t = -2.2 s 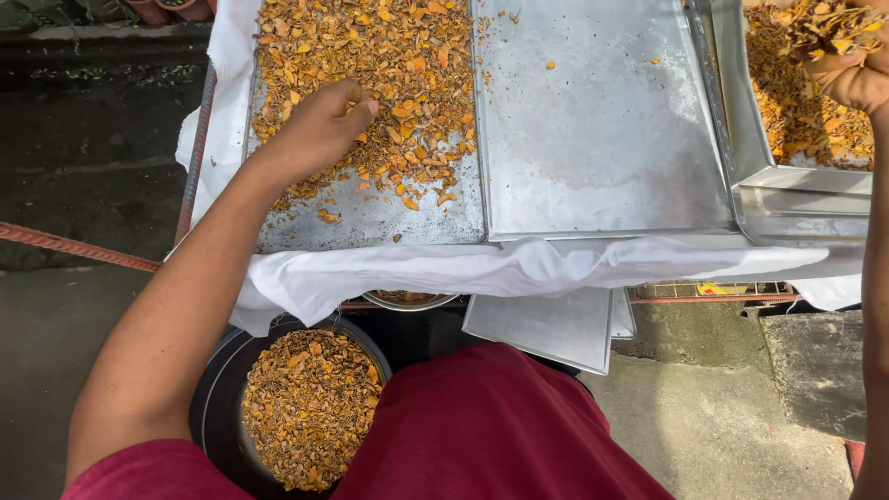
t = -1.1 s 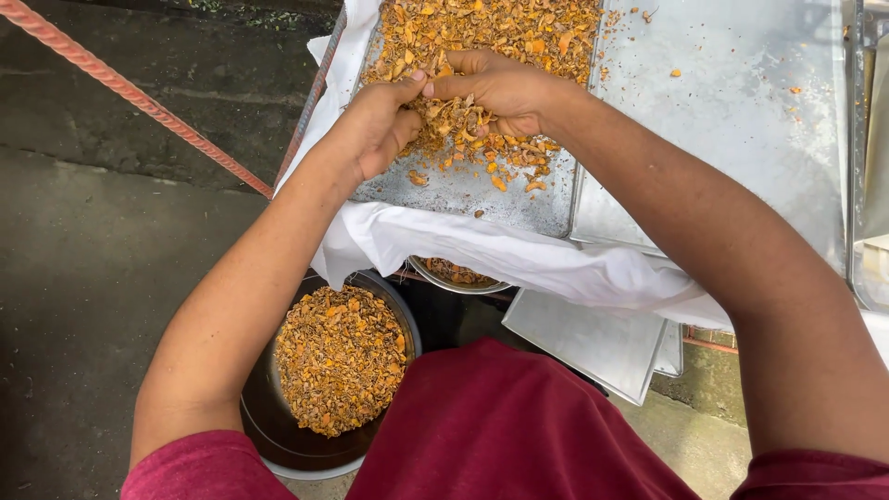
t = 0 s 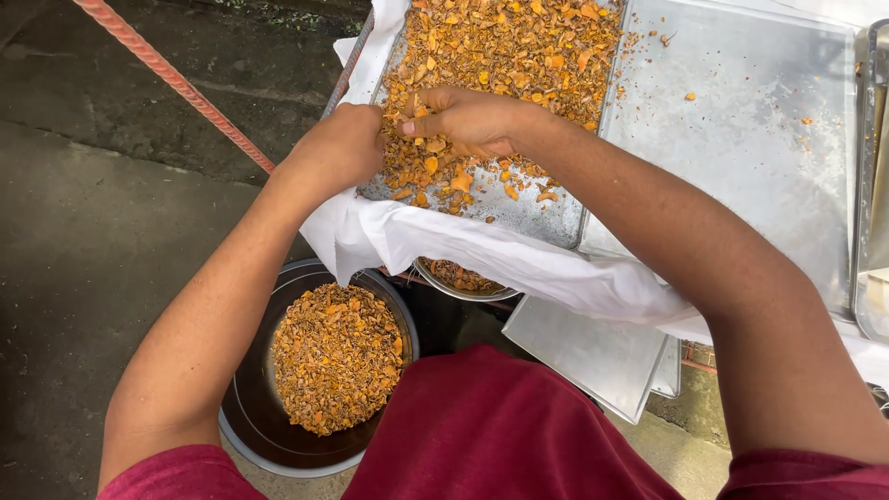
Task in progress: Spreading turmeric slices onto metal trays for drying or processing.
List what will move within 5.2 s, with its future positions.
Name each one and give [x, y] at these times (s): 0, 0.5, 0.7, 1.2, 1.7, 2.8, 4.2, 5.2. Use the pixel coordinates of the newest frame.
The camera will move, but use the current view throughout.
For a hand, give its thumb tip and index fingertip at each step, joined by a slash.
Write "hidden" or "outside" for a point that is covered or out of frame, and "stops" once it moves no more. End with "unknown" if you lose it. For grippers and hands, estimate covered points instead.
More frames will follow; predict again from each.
handful of turmeric slices: [414, 136] [399, 134] [395, 133] hidden hidden hidden hidden hidden
left hand: [376, 137]/[368, 148] [356, 135]/[348, 142] [356, 139]/[351, 148] [396, 158]/[392, 143] [409, 156]/[408, 159] [389, 123]/[374, 133] [461, 186]/[449, 133] [464, 183]/[454, 133]
right hand: [401, 128]/[402, 126] [386, 154]/[398, 127] [388, 155]/[414, 128] [448, 191]/[416, 158] [464, 186]/[438, 161] [418, 189]/[399, 137] outside outside

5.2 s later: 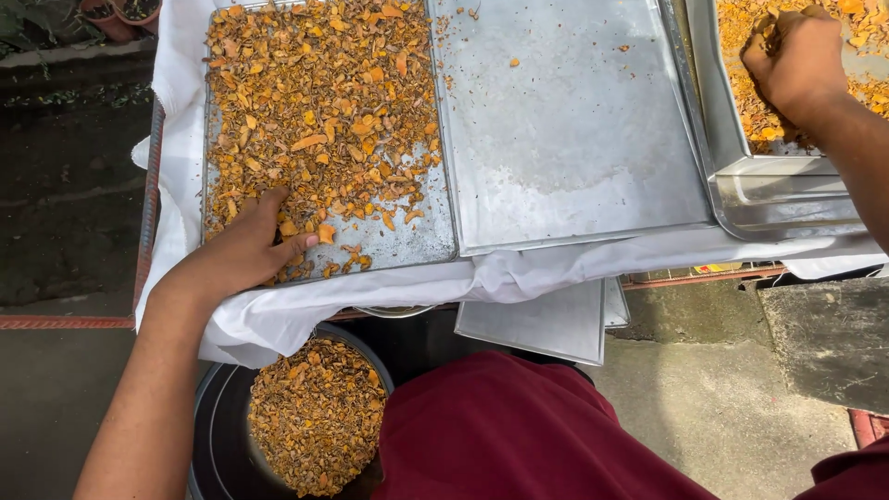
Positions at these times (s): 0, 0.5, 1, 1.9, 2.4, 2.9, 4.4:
handful of turmeric slices: [772, 39] hidden hidden [383, 145] [354, 185] [284, 217] hidden
left hand: [313, 238]/[290, 187] [306, 234]/[280, 191] [319, 169]/[307, 153] [330, 139]/[331, 146] [305, 220]/[300, 216] [274, 252]/[267, 221] [329, 236]/[306, 190]

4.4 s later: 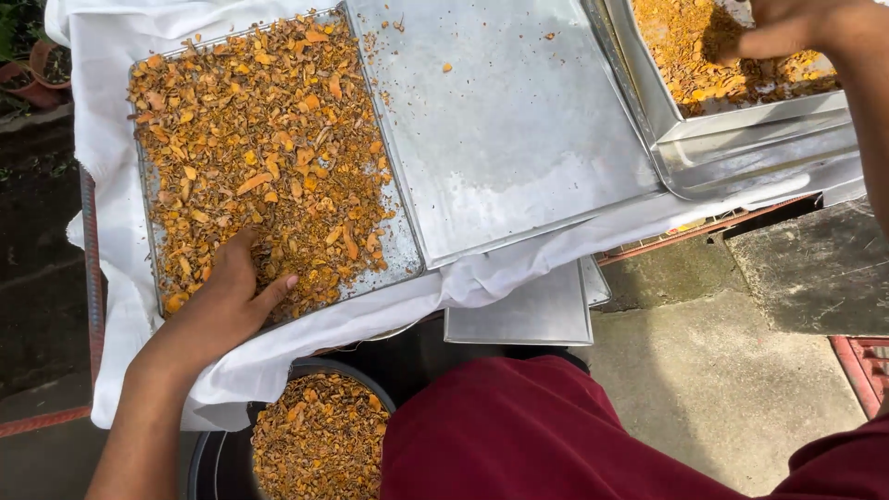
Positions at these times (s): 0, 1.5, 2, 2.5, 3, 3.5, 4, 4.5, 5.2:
handful of turmeric slices: hidden hidden hidden hidden outside outside outside [607, 35] [373, 170]
left hand: [291, 273]/[260, 230] [276, 266]/[251, 233] [277, 264]/[257, 235] [279, 268]/[258, 237] [275, 260]/[263, 256] [272, 261]/[261, 252] [270, 264]/[263, 251] [247, 213]/[250, 212] [336, 143]/[347, 140]
right hand: [738, 70]/[758, 5] outside [638, 1]/outside [611, 8]/outside [613, 3]/outside outside outside outside [340, 125]/[345, 133]

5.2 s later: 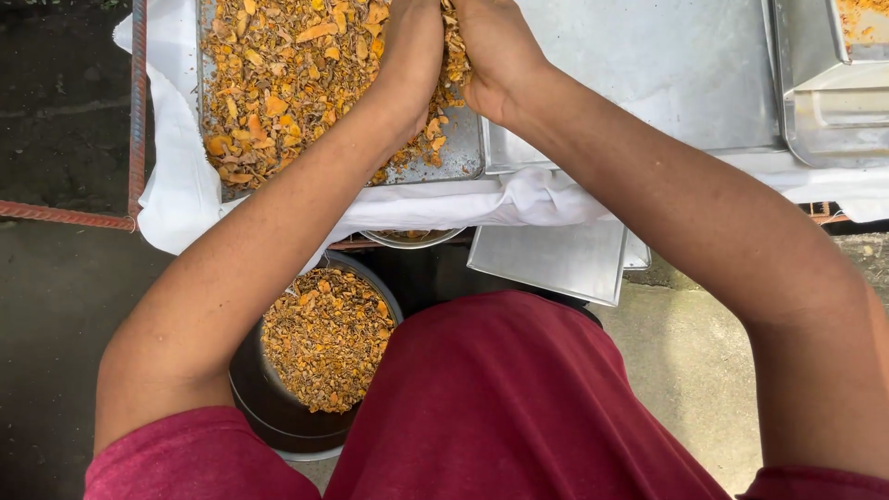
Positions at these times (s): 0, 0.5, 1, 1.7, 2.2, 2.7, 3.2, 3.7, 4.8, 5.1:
handful of turmeric slices: [453, 53] [469, 84] [448, 94] [398, 121] hidden hidden hidden hidden hidden hidden
left hand: [422, 6]/[431, 11] [438, 29]/[453, 31] [422, 51]/[429, 81] [393, 137]/[351, 159] [343, 42]/[305, 61] [225, 118]/[232, 120] [191, 126]/[196, 144] [186, 121]/[191, 130] [330, 142]/[284, 98] [331, 137]/[281, 85]
right hand: outside [457, 26]/[457, 39] [432, 60]/[425, 49] [388, 133]/[399, 134] outside [292, 16]/outside outside [180, 15]/[183, 6] [350, 130]/[338, 49] [333, 69]/outside

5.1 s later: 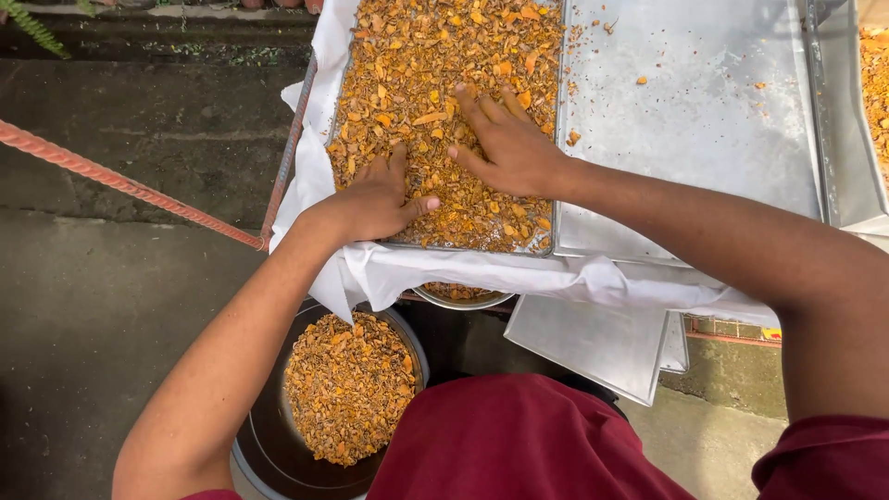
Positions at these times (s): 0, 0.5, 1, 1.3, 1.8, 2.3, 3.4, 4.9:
left hand: [438, 195]/[400, 149] [425, 182]/[385, 135] [426, 192]/[402, 150] [443, 199]/[415, 156] [427, 189]/[403, 148] [418, 179]/[397, 147] [427, 195]/[417, 165] [833, 106]/[795, 114]
right hand: [450, 144]/[461, 87] [549, 93]/[580, 47] [570, 145]/[563, 135] [487, 183]/[475, 136] [466, 107]/[481, 48] [488, 18]/outside outside outside

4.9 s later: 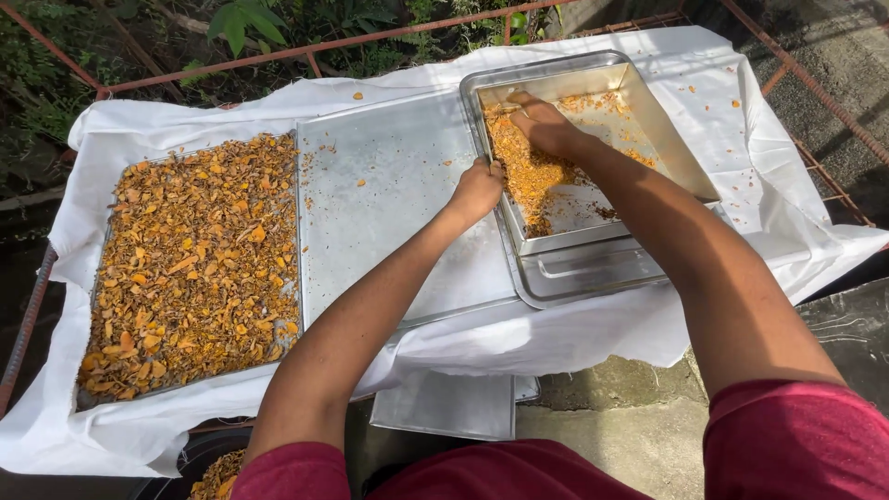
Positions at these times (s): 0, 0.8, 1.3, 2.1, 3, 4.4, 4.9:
handful of turmeric slices: hidden [511, 154] [511, 155] [515, 166] [554, 112] [313, 104] [307, 122]
left hand: [496, 162]/[490, 170] [502, 172]/[501, 185] [504, 168]/[499, 184] [506, 168]/[501, 185] [324, 233]/[316, 238] [241, 213]/[242, 221] [242, 220]/[245, 230]
right hand: [510, 120]/[504, 108] [505, 202]/[491, 119] [510, 180]/[485, 136] [508, 185]/[494, 155] [553, 90]/[551, 88] [288, 97]/[302, 90] [283, 108]/[295, 112]

